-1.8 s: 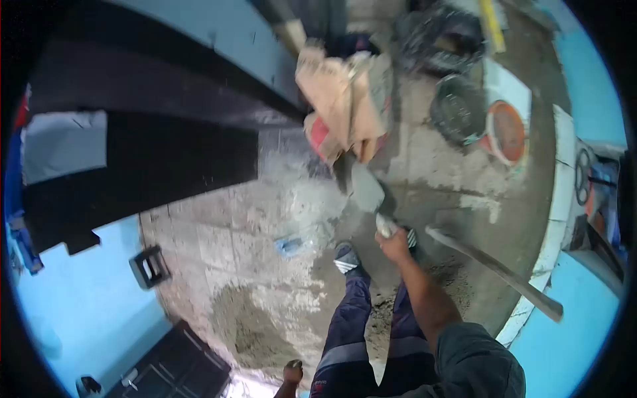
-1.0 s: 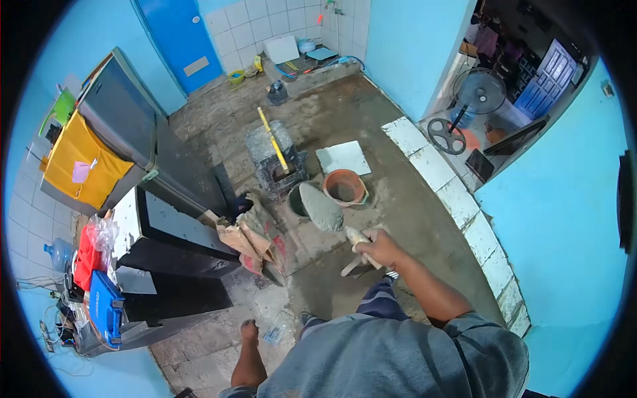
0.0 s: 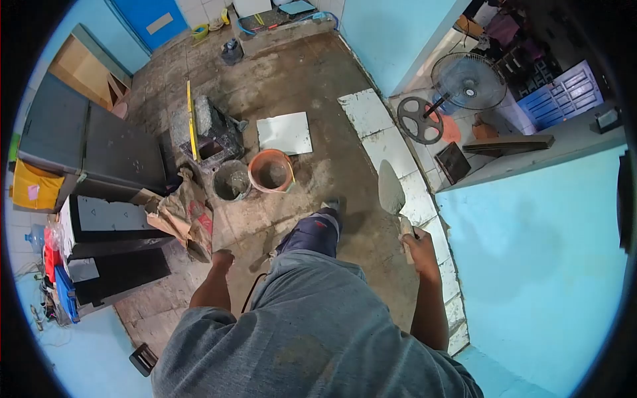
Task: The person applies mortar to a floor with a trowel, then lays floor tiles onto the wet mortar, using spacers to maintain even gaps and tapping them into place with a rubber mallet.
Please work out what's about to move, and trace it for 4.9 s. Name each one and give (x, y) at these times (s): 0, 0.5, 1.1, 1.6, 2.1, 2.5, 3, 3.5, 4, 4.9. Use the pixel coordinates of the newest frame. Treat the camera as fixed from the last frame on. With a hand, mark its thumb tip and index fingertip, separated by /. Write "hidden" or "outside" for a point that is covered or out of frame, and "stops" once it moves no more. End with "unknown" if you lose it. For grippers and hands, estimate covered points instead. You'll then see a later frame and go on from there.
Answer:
pointed steel trowel: (394, 199) (370, 92) (338, 16) (342, 2) (348, 15) (348, 39) (343, 68) (342, 74) (347, 74) (343, 62)
left hand: (233, 257)/(235, 256) (262, 159)/(259, 159) (252, 119)/(251, 122) (239, 66)/(238, 70) (238, 8)/(240, 9) (275, 17)/(276, 19) (293, 58)/(296, 59) (293, 63)/(296, 65) (291, 63)/(295, 65) (290, 58)/(294, 60)
right hand: (403, 238)/(401, 235) (386, 117)/(385, 120) (350, 26)/(350, 29) (344, 9)/(346, 12) (334, 18)/(337, 22) (334, 40)/(335, 44) (332, 70)/(332, 75) (331, 76)/(331, 79) (338, 75)/(337, 79) (335, 64)/(335, 70)

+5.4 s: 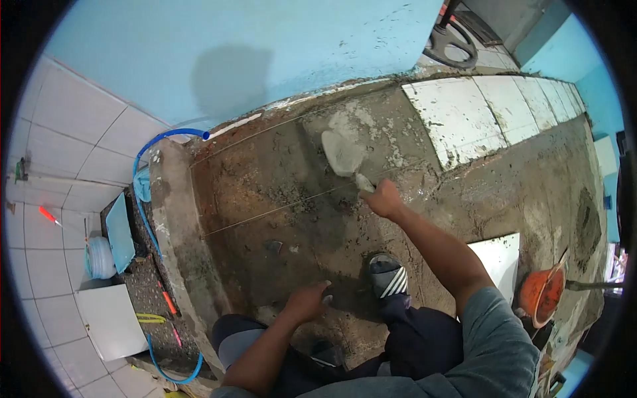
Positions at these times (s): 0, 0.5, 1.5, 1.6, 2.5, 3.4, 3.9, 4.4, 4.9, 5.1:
pointed steel trowel: (347, 161) (406, 156) (348, 147) (340, 148) (390, 139) (346, 150) (343, 140) (328, 149) (326, 137) (292, 189)
left hand: (330, 299)/(329, 283) (343, 299)/(343, 282) (344, 297)/(342, 283) (345, 297)/(343, 284) (338, 297)/(337, 282) (336, 295)/(335, 282) (335, 296)/(333, 285) (330, 298)/(329, 285) (333, 298)/(332, 283) (339, 302)/(340, 285)
right hand: (362, 192)/(377, 193) (407, 195)/(413, 196) (379, 183)/(379, 174) (374, 181)/(372, 171) (401, 161)/(412, 163) (363, 171)/(371, 170) (355, 161)/(364, 167) (348, 171)/(356, 173) (348, 175)/(355, 164) (323, 227)/(323, 207)

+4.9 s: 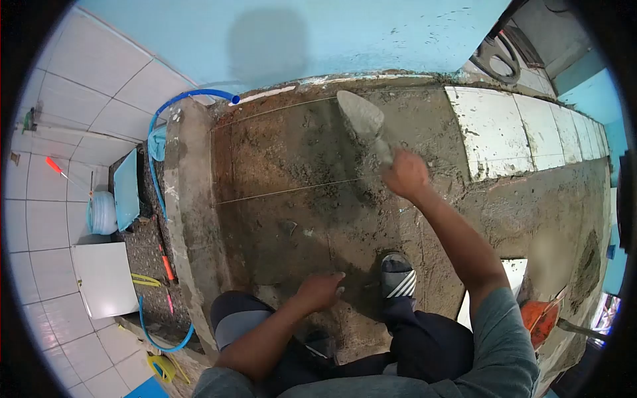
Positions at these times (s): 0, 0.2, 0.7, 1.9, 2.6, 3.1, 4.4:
pointed steel trowel: (366, 123) (321, 171) (337, 193) (335, 235) (322, 241) (323, 229) (294, 176)
left hand: (342, 291)/(343, 275) (348, 297)/(352, 279) (333, 311)/(339, 295) (341, 314)/(340, 307) (337, 318)/(337, 314) (336, 319)/(335, 314) (343, 315)/(340, 308)
right hand: (383, 167)/(391, 158) (347, 217)/(349, 195) (367, 223)/(367, 214) (355, 264)/(359, 256) (353, 247)/(352, 244) (354, 234)/(353, 231) (307, 174)/(311, 184)

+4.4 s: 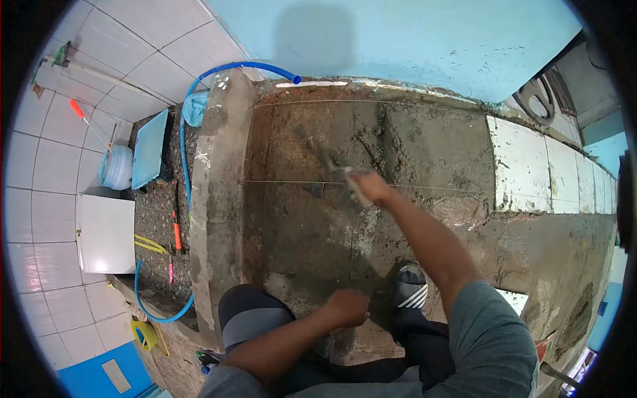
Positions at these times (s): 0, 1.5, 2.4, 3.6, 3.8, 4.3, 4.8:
pointed steel trowel: (336, 169) (398, 152) (390, 166) (384, 222) (397, 226) (421, 229) (442, 238)
right hand: (351, 170)/(351, 181) (407, 156)/(405, 173) (394, 169)/(393, 184) (414, 258)/(414, 238) (421, 257)/(422, 242) (438, 247)/(441, 233) (464, 258)/(464, 245)

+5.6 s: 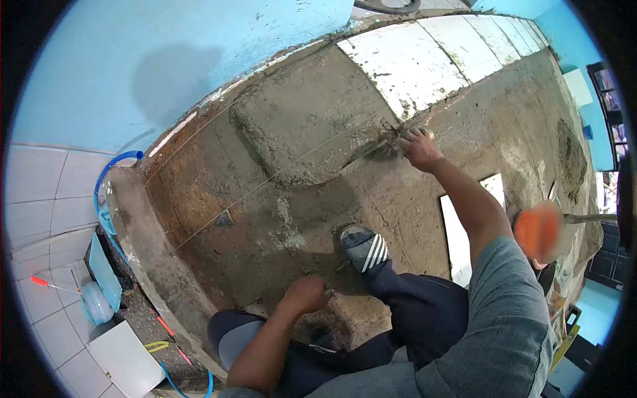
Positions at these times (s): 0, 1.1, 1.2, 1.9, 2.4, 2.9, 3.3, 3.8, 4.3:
pointed steel trowel: (378, 150) (345, 75) (319, 60) (287, 63) (261, 79) (250, 89) (239, 138) (240, 133) (248, 149)
left hand: (331, 293)/(323, 289) (320, 294)/(314, 287) (319, 292)/(313, 285) (302, 299)/(294, 296) (309, 287)/(299, 287) (292, 283)/(281, 280) (271, 232)/(260, 219) (306, 263)/(300, 260) (335, 315)/(345, 303)
right hand: (406, 154)/(401, 143) (381, 98)/(386, 84) (353, 73)/(354, 59) (312, 38)/(305, 38) (285, 53)/(277, 54) (270, 61)/(262, 59) (238, 146)/(244, 146) (245, 143)/(255, 144) (251, 167)/(263, 163)

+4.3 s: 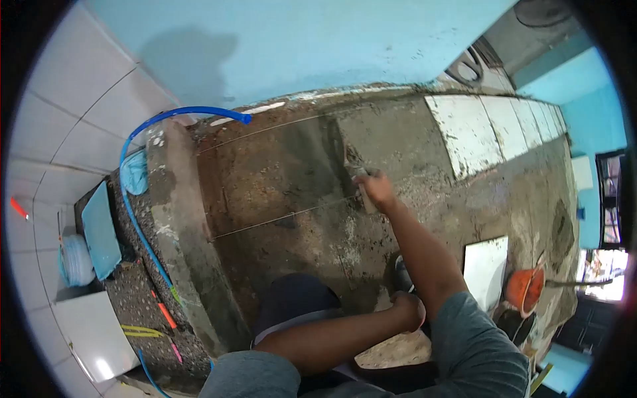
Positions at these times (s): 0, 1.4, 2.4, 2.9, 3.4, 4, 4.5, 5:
pointed steel trowel: (352, 163) (432, 189) (436, 165) (452, 179) (414, 160) (405, 111) (322, 154) (361, 240)
left hand: (400, 326)/(405, 317) (392, 301)/(383, 294) (388, 289)/(378, 281) (390, 290)/(382, 282) (391, 289)/(382, 282) (381, 287)/(375, 279) (383, 288)/(374, 280) (387, 296)/(380, 289)
right hand: (356, 181)/(359, 180) (448, 211)/(451, 206) (437, 191)/(439, 189) (451, 207)/(454, 203) (428, 190)/(428, 187) (408, 129)/(409, 133) (348, 180)/(348, 173) (382, 270)/(379, 253)

